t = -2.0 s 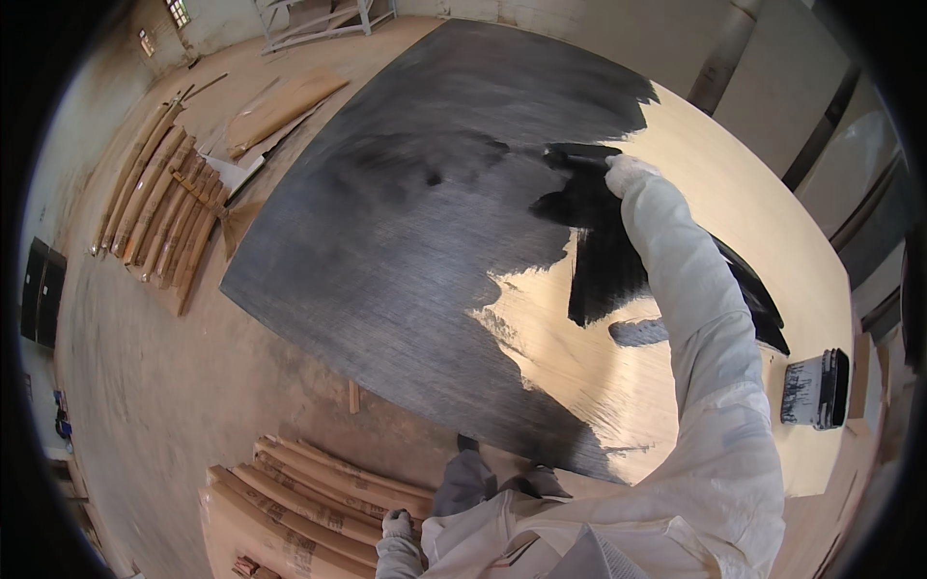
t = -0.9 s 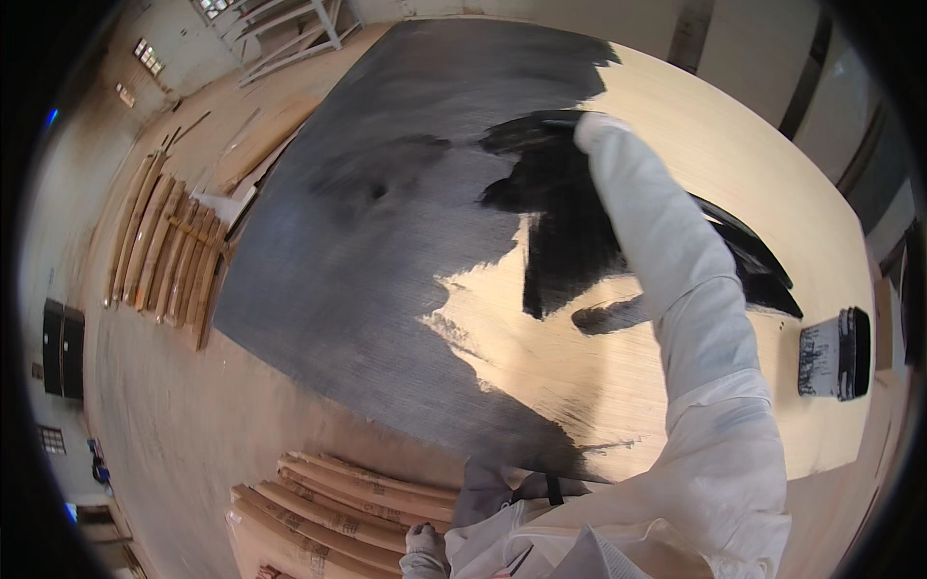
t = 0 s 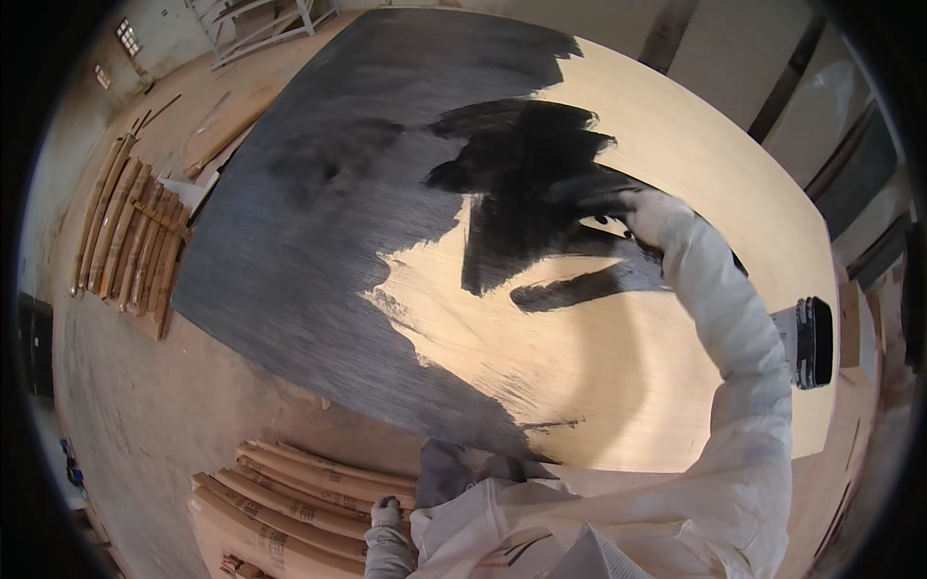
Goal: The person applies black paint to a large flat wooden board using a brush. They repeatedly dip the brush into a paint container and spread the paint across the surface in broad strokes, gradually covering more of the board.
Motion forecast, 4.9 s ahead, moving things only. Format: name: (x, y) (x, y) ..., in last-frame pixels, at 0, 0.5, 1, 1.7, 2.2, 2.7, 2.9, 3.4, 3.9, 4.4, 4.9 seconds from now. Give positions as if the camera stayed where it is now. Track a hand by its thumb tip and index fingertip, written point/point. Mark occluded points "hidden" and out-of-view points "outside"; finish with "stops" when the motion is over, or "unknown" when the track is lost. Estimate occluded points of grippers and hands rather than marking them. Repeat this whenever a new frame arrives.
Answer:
wide black paint brush: (597, 198) (655, 183) (650, 178) (711, 211) (725, 227) (737, 242) (703, 246) (743, 272) (641, 213) (622, 208) (644, 192)
left hand: (396, 497)/(396, 495) (399, 500)/(400, 497) (414, 501)/(416, 499) (415, 494)/(416, 491) (402, 508)/(402, 505) (404, 490)/(406, 487) (402, 501)/(403, 499) (403, 505)/(405, 504) (406, 512)/(406, 509) (409, 520)/(409, 517) (404, 510)/(404, 507)
right hand: (635, 209)/(625, 199) (671, 201)/(666, 197) (654, 195)/(652, 193) (710, 228)/(706, 224) unknown

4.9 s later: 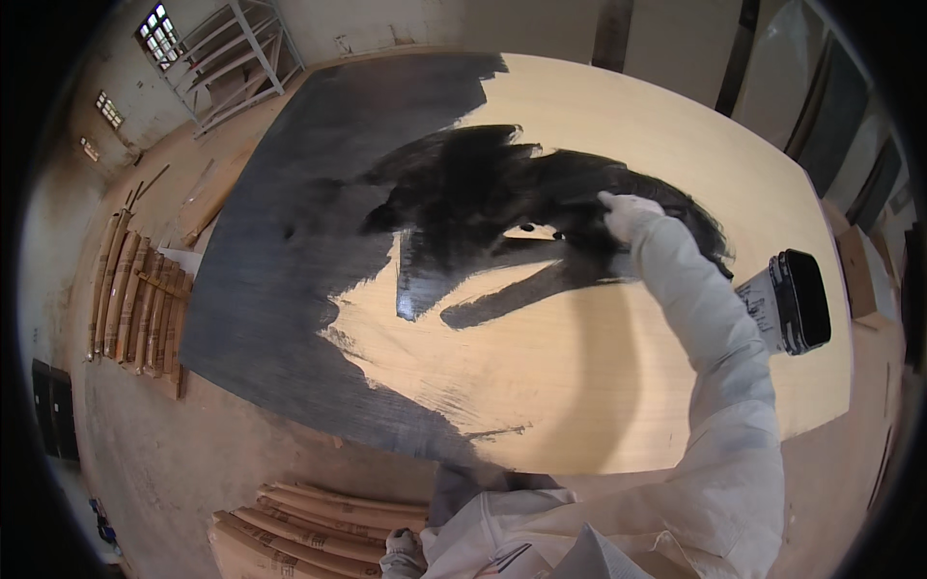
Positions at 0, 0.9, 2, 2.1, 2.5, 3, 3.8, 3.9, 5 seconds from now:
wide black paint brush: (587, 188) (550, 149) (443, 185) (419, 239) (411, 284) (398, 268) (387, 302) (366, 319) (362, 338)
left hand: (410, 528)/(411, 525) (416, 527)/(416, 523) (422, 528)/(422, 526) (424, 530)/(424, 528) (416, 512)/(417, 510) (421, 513)/(422, 511) (433, 519)/(433, 518) stops
right hand: (618, 208)/(611, 195) (575, 170)/(571, 166) (486, 196)/(476, 178) (465, 243)/(448, 224) (462, 282)/(446, 263) (444, 277)/(427, 259) (430, 274)/(403, 275) (414, 288)/(385, 291) (392, 292)/(375, 311)

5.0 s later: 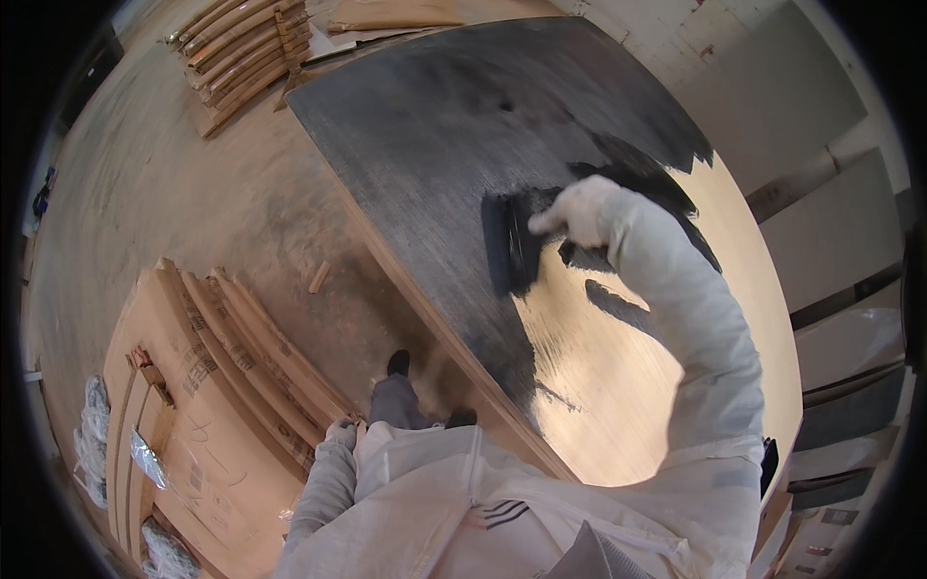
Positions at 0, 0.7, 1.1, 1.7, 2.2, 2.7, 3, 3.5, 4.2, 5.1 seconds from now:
wide black paint brush: (513, 239) (564, 312) (515, 232) (567, 287) (603, 263) (500, 224) (636, 314) (620, 306) (686, 322) (597, 294)
left hand: (354, 423)/(353, 422) (362, 413)/(360, 412) (349, 422)/(348, 422) (359, 408)/(358, 408) (356, 355)/(356, 357) (354, 366)/(354, 368) (353, 350)/(354, 351) (369, 343)/(372, 344) (361, 361)/(362, 363) (357, 345)/(359, 348)
right hand: (578, 233)/(543, 230) (611, 295)/(587, 291) (577, 226)/(546, 217) (597, 333)/(597, 303) (603, 298)/(611, 286) (519, 256)/(527, 261) (625, 338)/(630, 333) (630, 345)/(632, 331) (679, 341)/(676, 340) (629, 332)/(625, 313)

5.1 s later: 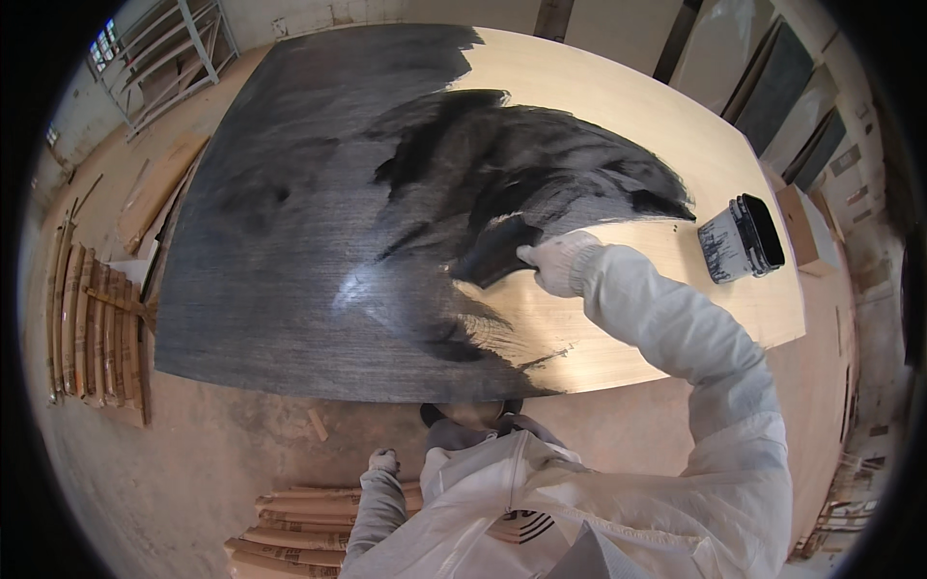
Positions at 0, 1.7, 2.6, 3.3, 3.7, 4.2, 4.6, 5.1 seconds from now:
wide black paint brush: (497, 252) (542, 320) (602, 193) (659, 239) (661, 207) (681, 223) (685, 218) (689, 215)
square paint bucket: (742, 240) (742, 240) (742, 240) (766, 243) (773, 252) (768, 246) (767, 247) (781, 255)
left hand: (392, 446)/(394, 446) (554, 389)/(536, 355) (586, 207)/(582, 188) (648, 257)/(644, 241) (656, 218)/(644, 205) (680, 242)/(668, 238) (682, 244)/(671, 240) (685, 236)/(673, 233)
right hand: (551, 254)/(533, 239) (535, 366)/(516, 337) (756, 312)/(743, 294) (776, 287)/(761, 277) (788, 286)/(775, 276) (781, 261)/(774, 255) (779, 256)/(776, 250) (785, 305)/(780, 295)

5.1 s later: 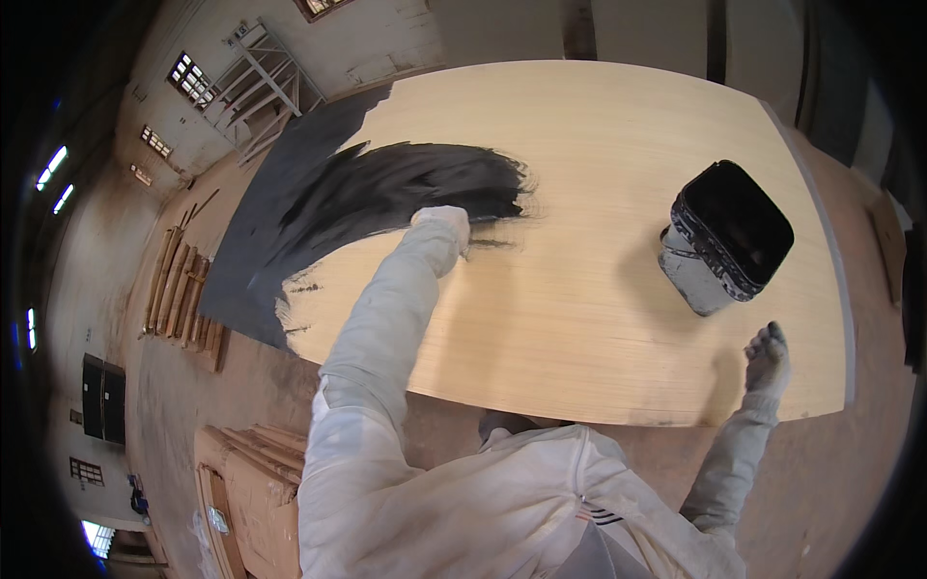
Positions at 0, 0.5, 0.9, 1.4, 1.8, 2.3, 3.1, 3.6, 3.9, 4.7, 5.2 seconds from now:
wide black paint brush: (475, 207) (495, 202) (454, 221) (489, 234) (515, 227) (381, 242) (398, 234) (425, 227) (305, 272) (302, 280) (484, 285)
left hand: (453, 234)/(451, 233) (466, 210)/(465, 210) (430, 236)/(427, 234) (453, 240)/(450, 234) (476, 236)/(475, 233) (371, 261)/(371, 254) (396, 257)/(396, 254) (424, 249)/(424, 249) (302, 284)/(297, 284) (301, 296)/(301, 293) (470, 330)/(459, 300)
right hand: (772, 341)/(770, 322) (706, 392)/(708, 374) (701, 391)/(704, 373) (702, 389)/(704, 371) (704, 390)/(704, 373) (698, 393)/(698, 376) (714, 393)/(718, 373) (709, 388)/(714, 368) (643, 409)/(644, 392) (504, 375)/(494, 362) (456, 327)/(474, 312)

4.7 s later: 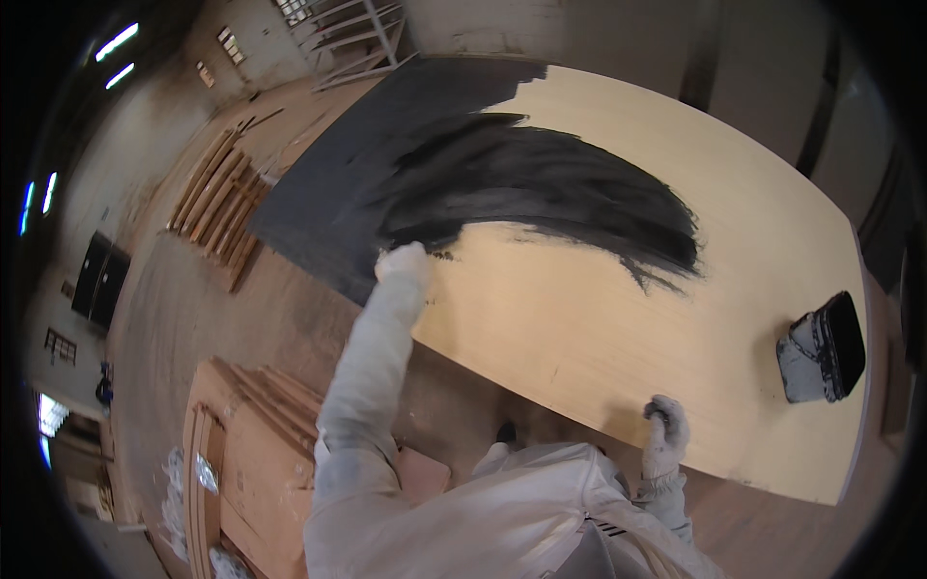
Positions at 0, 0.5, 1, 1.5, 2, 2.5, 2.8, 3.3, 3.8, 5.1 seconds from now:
wide black paint brush: (424, 237) (649, 320) (781, 324) (854, 348) (812, 330) (817, 327) (815, 328) (840, 330) (871, 309) (476, 262)
square paint bucket: (821, 350) (821, 350) (821, 350) (821, 350) (821, 350) (821, 350) (823, 345) (823, 330) stops
left hand: (419, 256)/(415, 252) (616, 359)/(607, 323) (693, 443)/(715, 392) (653, 421)/(660, 400) (653, 423)/(660, 410) (773, 421)/(771, 389) (803, 401)/(794, 380) (809, 384)/(805, 368) (764, 439)/(769, 404) (395, 436)/(397, 420)
right hand: (656, 416)/(654, 402) (624, 357)/(633, 344) (753, 388)/(769, 359) (868, 372)/(866, 363) (829, 344)/(823, 338) (836, 340)/(828, 334) (836, 343)/(825, 336) (859, 347)/(851, 326) (880, 353)/(879, 333) (481, 282)/(492, 280)

